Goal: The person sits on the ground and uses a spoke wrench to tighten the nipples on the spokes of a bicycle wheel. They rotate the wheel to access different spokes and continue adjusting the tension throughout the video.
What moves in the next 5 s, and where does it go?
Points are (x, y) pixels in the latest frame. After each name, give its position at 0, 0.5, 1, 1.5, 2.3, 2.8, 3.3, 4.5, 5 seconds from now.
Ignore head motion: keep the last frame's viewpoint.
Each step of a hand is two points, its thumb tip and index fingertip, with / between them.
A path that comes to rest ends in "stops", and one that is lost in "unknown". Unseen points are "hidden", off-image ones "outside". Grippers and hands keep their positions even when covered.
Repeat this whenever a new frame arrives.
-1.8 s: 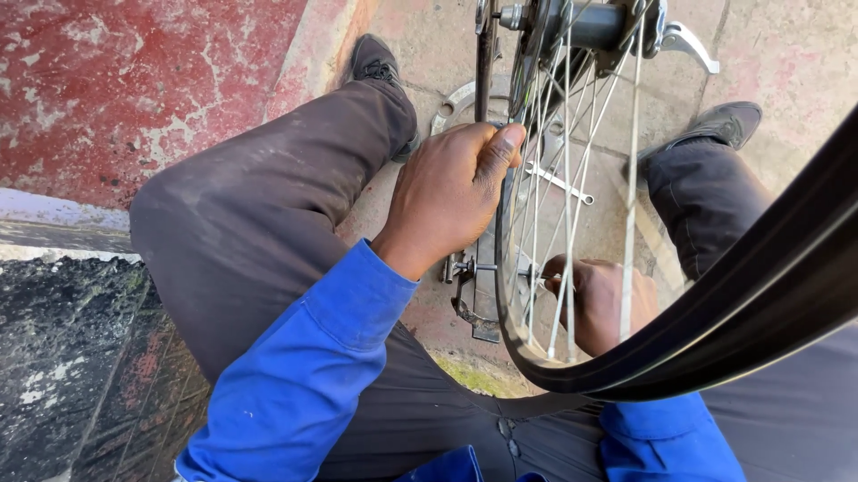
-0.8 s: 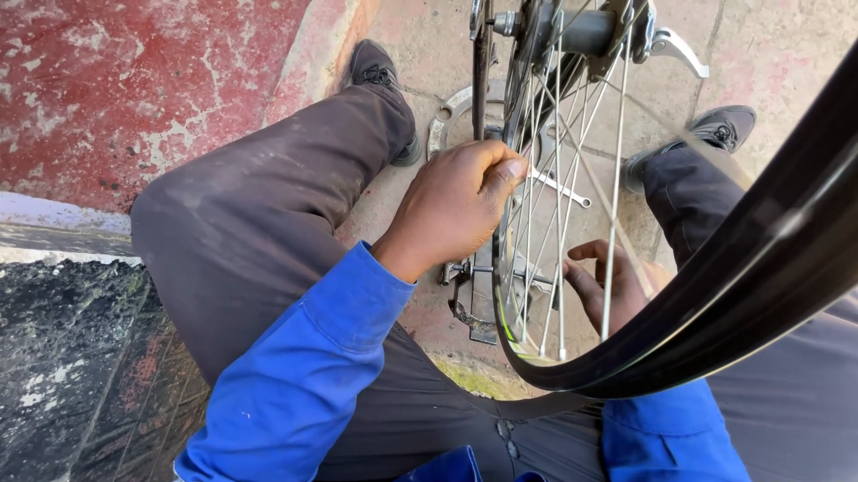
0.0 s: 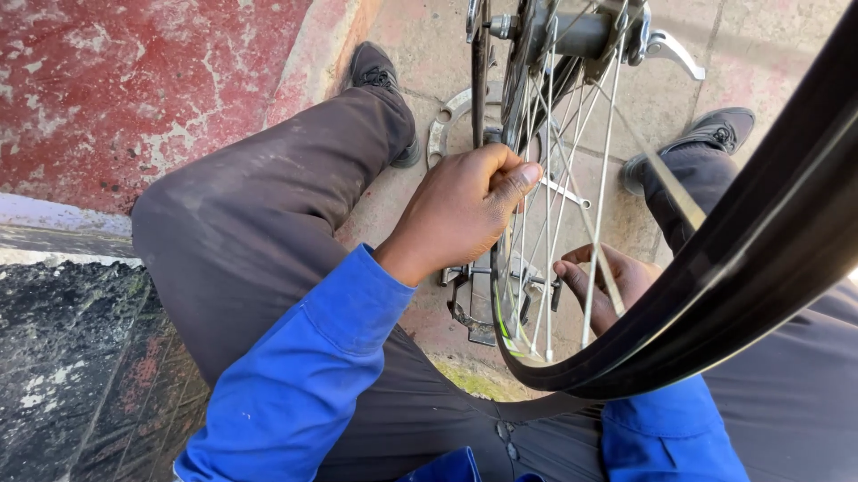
black spoked bicycle wheel: (585, 35) (584, 35) (580, 35) (584, 35) (585, 33) (579, 29) (592, 27) (564, 36) (566, 37)
small round metal spoke wrench: hidden hidden hidden hidden hidden hidden (539, 272) (528, 279) (528, 285)
left hand: (530, 170)/(525, 190) (539, 143)/(556, 178) (549, 161)/(558, 168) (526, 179)/(535, 185) (511, 177)/(519, 161) (518, 194)/(505, 169) (514, 219)/(523, 200) (511, 219)/(516, 217) (508, 217)/(516, 216)
right hand: (556, 263)/(566, 271) (557, 270)/(570, 277) (553, 271)/(566, 279) (557, 270)/(562, 275) (552, 265)/(556, 268) (546, 268)/(552, 269) (539, 273)/(538, 255) (545, 273)/(527, 262) (542, 283)/(529, 268)

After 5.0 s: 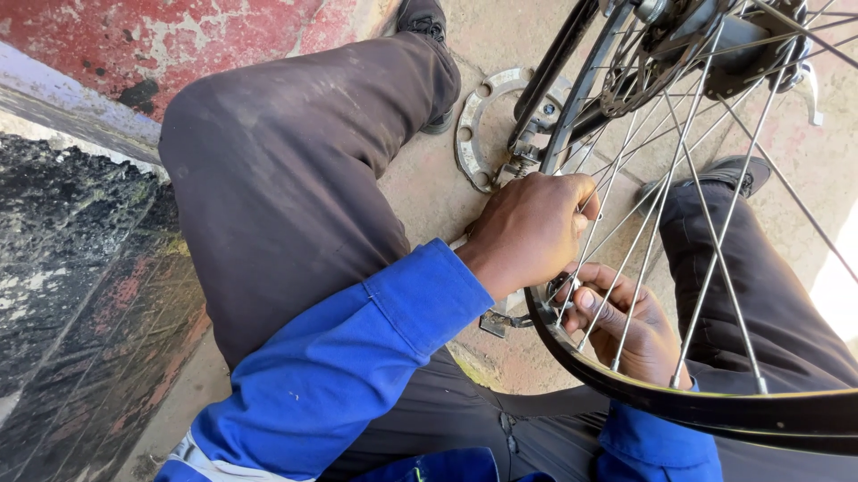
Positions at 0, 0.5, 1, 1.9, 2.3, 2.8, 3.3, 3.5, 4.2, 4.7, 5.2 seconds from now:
small round metal spoke wrench: (563, 291) (567, 292) (566, 291) (565, 290) (559, 286) (595, 271) hidden hidden hidden hidden hidden
left hand: (577, 218)/(584, 219) (577, 223)/(582, 234) (582, 225)/(587, 239) (584, 222)/(588, 235) (582, 224)/(580, 227) (579, 227)/(582, 209) (603, 246)/(593, 219) (606, 245)/(597, 221) (612, 252)/(606, 236) (606, 243)/(598, 230) (602, 245)/(609, 208)
right hand: (583, 293)/(566, 274) (577, 304)/(560, 277) (545, 280)/(567, 313) (570, 311)/(575, 264) (552, 300)/(563, 272) (613, 269)/(615, 248) (569, 277)/(573, 263) (573, 284)/(581, 269) (549, 283)/(563, 276) (547, 271)/(578, 259) (552, 293)/(570, 264)

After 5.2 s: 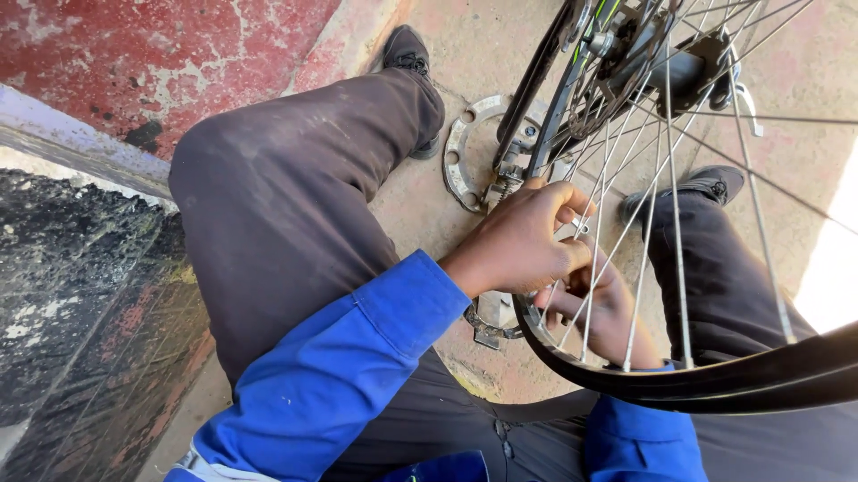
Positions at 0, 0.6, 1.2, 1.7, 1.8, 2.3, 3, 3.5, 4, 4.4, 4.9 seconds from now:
black spoked bicycle wheel: (673, 70) (694, 67) (699, 66) (698, 65) (702, 63) (716, 69) (745, 63) (836, 51) (795, 55) (795, 56) (780, 59)
left hand: (578, 250)/(584, 216) (578, 246)/(564, 168) (578, 244)/(564, 184) (570, 248)/(573, 193) (571, 250)/(581, 207) (578, 248)/(595, 224) (648, 243)/(613, 229) (677, 218)/(657, 227) (656, 185)/(635, 203) (656, 184)/(624, 208) (651, 195)/(623, 213)
right hand: (540, 299)/(555, 271) (548, 274)/(561, 259) (543, 266)/(552, 261) (541, 266)/(555, 270) (542, 269)/(553, 271) (542, 267)/(545, 266) (592, 254)/(593, 252) (581, 261)/(584, 266) (576, 267)/(576, 268) stops

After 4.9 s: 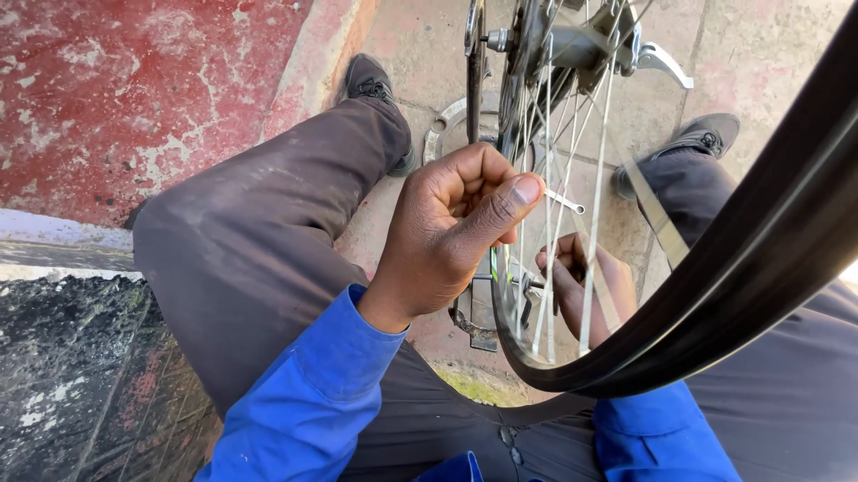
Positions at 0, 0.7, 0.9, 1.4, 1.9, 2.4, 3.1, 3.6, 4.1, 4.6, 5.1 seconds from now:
black spoked bicycle wheel: (574, 47) (581, 52) (579, 53) (571, 40) (572, 50) (572, 50) (571, 54) (506, 55) (520, 60) (542, 61) (529, 65)
small round metal spoke wrench: hidden hidden hidden hidden hidden hidden (580, 213) (580, 217) (569, 248) stops
left hand: (529, 195)/(519, 215) (541, 199)/(508, 163) (545, 203)/(535, 176) (490, 223)/(500, 213) (466, 283)/(460, 285) (467, 296)/(457, 309) (502, 168)/(517, 159) (480, 174)/(510, 189) (464, 197)/(474, 183) (506, 205)/(493, 199) (525, 228)/(481, 198)
right hand: (543, 256)/(547, 263) (546, 254)/(551, 255) (568, 247)/(569, 241) (573, 281)/(574, 249) (573, 276)/(571, 247) (565, 278)/(559, 251) (590, 208)/(576, 196) (589, 207)/(584, 201) (573, 240)/(567, 230) (572, 240)/(569, 238) (565, 241)/(563, 235)

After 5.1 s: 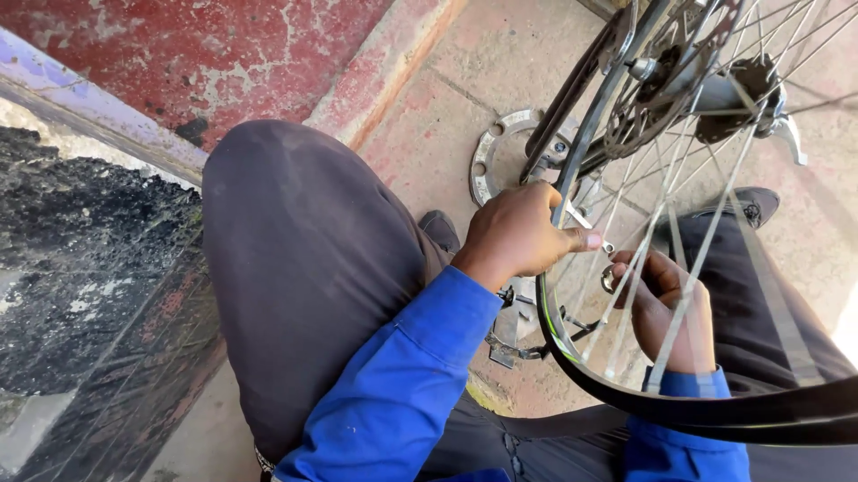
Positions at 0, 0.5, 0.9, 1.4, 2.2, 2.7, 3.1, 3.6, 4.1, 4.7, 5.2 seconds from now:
black spoked bicycle wheel: (711, 94) (705, 95) (705, 92) (702, 94) (702, 96) (709, 90) (711, 92) (714, 92) (708, 93) (721, 87) (802, 84)
small round metal spoke wrench: (611, 278) (609, 283) (612, 284) (612, 288) (607, 289) (581, 287) (583, 290) (565, 300) (561, 305) (571, 308) (564, 303)
left hand: (597, 244)/(549, 206) (578, 247)/(585, 229) (565, 197)/(591, 208) (561, 243)/(561, 212) (558, 246)/(570, 232) (586, 248)/(597, 242) (587, 245)/(602, 213) (588, 256)/(618, 239) (594, 257)/(620, 239) (597, 251)/(624, 243) (601, 260)/(627, 258)
right hand: (615, 267)/(611, 262) (614, 269)/(609, 263) (615, 266)/(610, 264) (615, 268)/(612, 267) (613, 268)/(606, 268) (585, 277)/(587, 271) (587, 284)/(594, 271) (567, 286)/(576, 280) (568, 297)/(576, 273) (564, 307)/(567, 287) (552, 280)/(572, 279)

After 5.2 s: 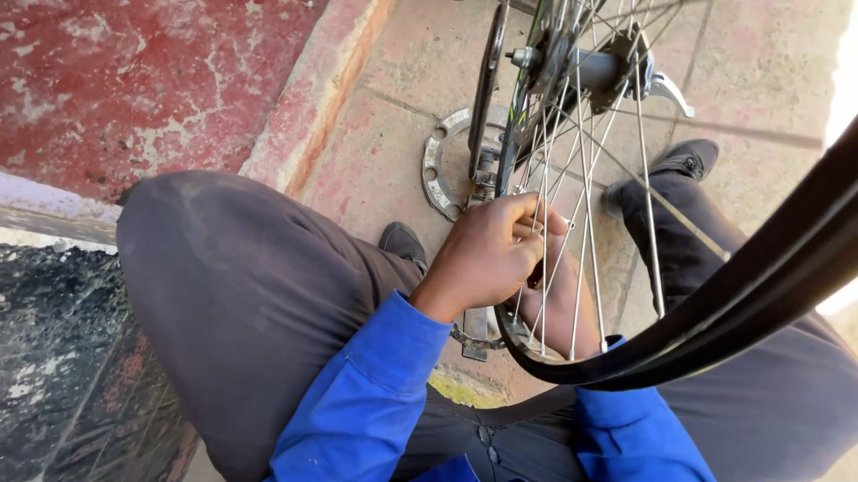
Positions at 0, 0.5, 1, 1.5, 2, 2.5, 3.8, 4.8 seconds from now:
small round metal spoke wrench: (521, 295) (514, 292) (506, 289) (522, 283) (537, 276) (552, 270) (523, 298) hidden
left hand: (525, 250)/(552, 244) (546, 246)/(553, 238) (543, 244)/(552, 243) (545, 236)/(544, 257) (545, 234)/(529, 230) (512, 242)/(518, 226) (530, 246)/(536, 230) (521, 277)/(530, 241)
right hand: (499, 275)/(519, 271) (518, 296)/(514, 281) (513, 289)/(512, 272) (492, 288)/(495, 268) (484, 290)/(491, 267) (555, 259)/(550, 242) (532, 314)/(515, 290) (519, 296)/(520, 288)

